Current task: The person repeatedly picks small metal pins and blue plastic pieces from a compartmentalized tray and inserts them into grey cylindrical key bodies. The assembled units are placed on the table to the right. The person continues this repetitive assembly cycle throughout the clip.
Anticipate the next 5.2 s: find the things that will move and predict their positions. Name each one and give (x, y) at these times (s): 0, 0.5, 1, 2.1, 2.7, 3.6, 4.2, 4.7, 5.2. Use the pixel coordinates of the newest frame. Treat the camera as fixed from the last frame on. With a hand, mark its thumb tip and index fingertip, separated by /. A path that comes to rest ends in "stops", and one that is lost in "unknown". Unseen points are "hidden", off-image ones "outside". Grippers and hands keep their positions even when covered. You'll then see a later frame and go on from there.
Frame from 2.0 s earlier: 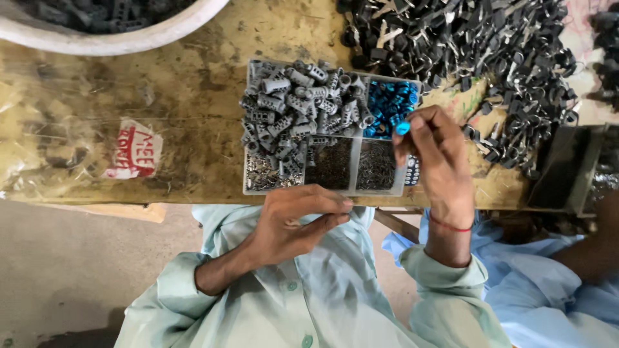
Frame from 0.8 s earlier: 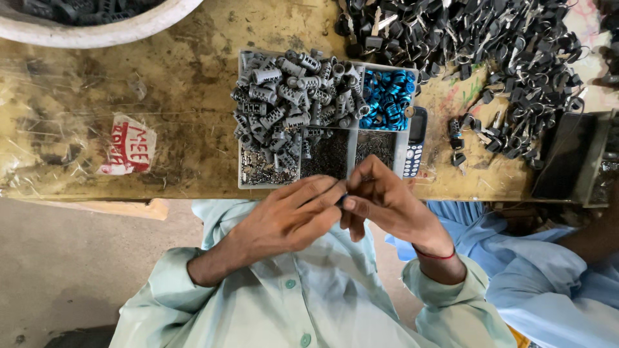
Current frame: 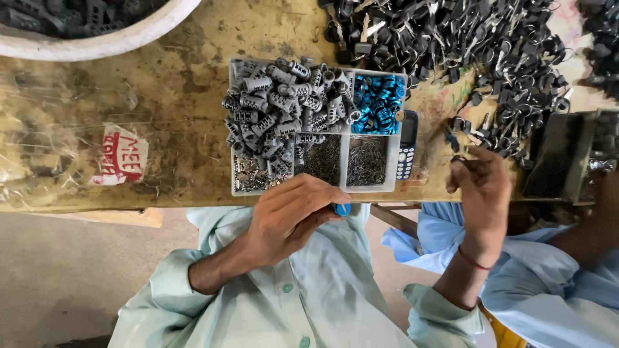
blue lock cap: (342, 209) (327, 201) (331, 210) hidden hidden hidden hidden hidden hidden
black-headed keys on a ring: (456, 151) (339, 180) (325, 186) hidden hidden hidden hidden hidden hidden
left hand: (336, 214)/(342, 194) (323, 208)/(327, 188) (327, 218)/(328, 199) (220, 200)/(221, 201) (187, 221)/(212, 220) (195, 212)/(204, 209) (205, 179)/(206, 184) (220, 213)/(215, 210) (213, 216)/(199, 204)
right hand: (456, 164)/(466, 152) (339, 202)/(357, 182) (325, 230)/(336, 199) (354, 209)/(356, 204) (376, 184)/(382, 168) (358, 181)/(359, 174) (361, 185)/(362, 179) (357, 200)/(360, 199) (347, 232)/(344, 214)

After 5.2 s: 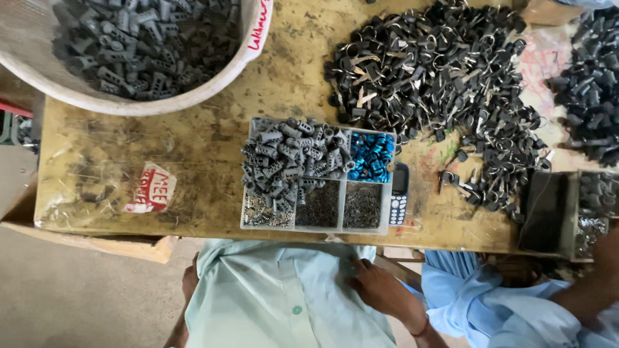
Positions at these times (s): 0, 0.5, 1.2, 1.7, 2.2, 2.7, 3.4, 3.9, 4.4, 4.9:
left hand: (223, 255)/(211, 242) (228, 275)/(224, 266) (265, 223)/(269, 208) (262, 230)/(262, 220) (255, 231)/(271, 213) (302, 230)/(300, 212) (313, 229)/(314, 223) (320, 229)/(321, 222) (325, 231)/(327, 224) (327, 230)/(328, 225)
right hand: (352, 279)/(349, 261) (330, 292)/(317, 265) (324, 217)/(321, 202) (324, 209)/(326, 203) (320, 208)/(323, 204) (333, 212)/(329, 212) (326, 223)/(326, 213) (365, 215)/(368, 200) (368, 207)/(373, 196) (374, 203)/(376, 193)

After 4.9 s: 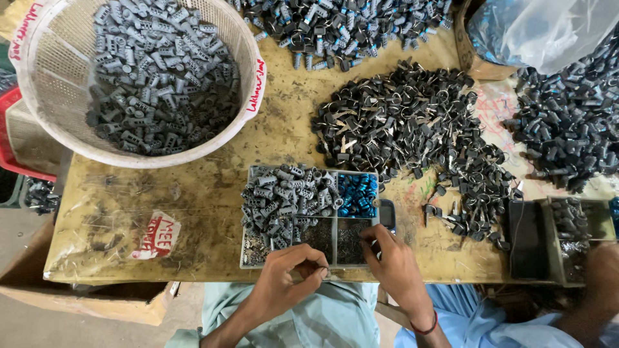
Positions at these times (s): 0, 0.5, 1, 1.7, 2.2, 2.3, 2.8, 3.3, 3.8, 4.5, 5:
grey lock cylinder body: hidden hidden hidden hidden hidden hidden hidden hidden hidden (346, 275) (331, 282)
small metal pin piece: (327, 271) (324, 266) (322, 262) (321, 271) (318, 271) (319, 272) (319, 286) (320, 297) (318, 303) (331, 289) (324, 278)
left hand: (322, 273)/(323, 267) (319, 266)/(320, 265) (315, 262)/(320, 264) (315, 273)/(314, 269) (313, 275)/(315, 276) (314, 278)/(315, 278) (315, 286)/(315, 291) (313, 298)/(316, 294) (313, 305)/(315, 300) (321, 287)/(326, 288) (322, 285)/(318, 288)
right hand: (365, 244)/(366, 234) (342, 268)/(342, 260) (328, 270)/(331, 265) (330, 274)/(333, 270) (327, 278)/(325, 275) (327, 281)/(325, 278) (325, 298)/(326, 281) (352, 243)/(352, 232) (333, 240)/(336, 231) (343, 285)/(340, 255) (338, 281)/(330, 269)

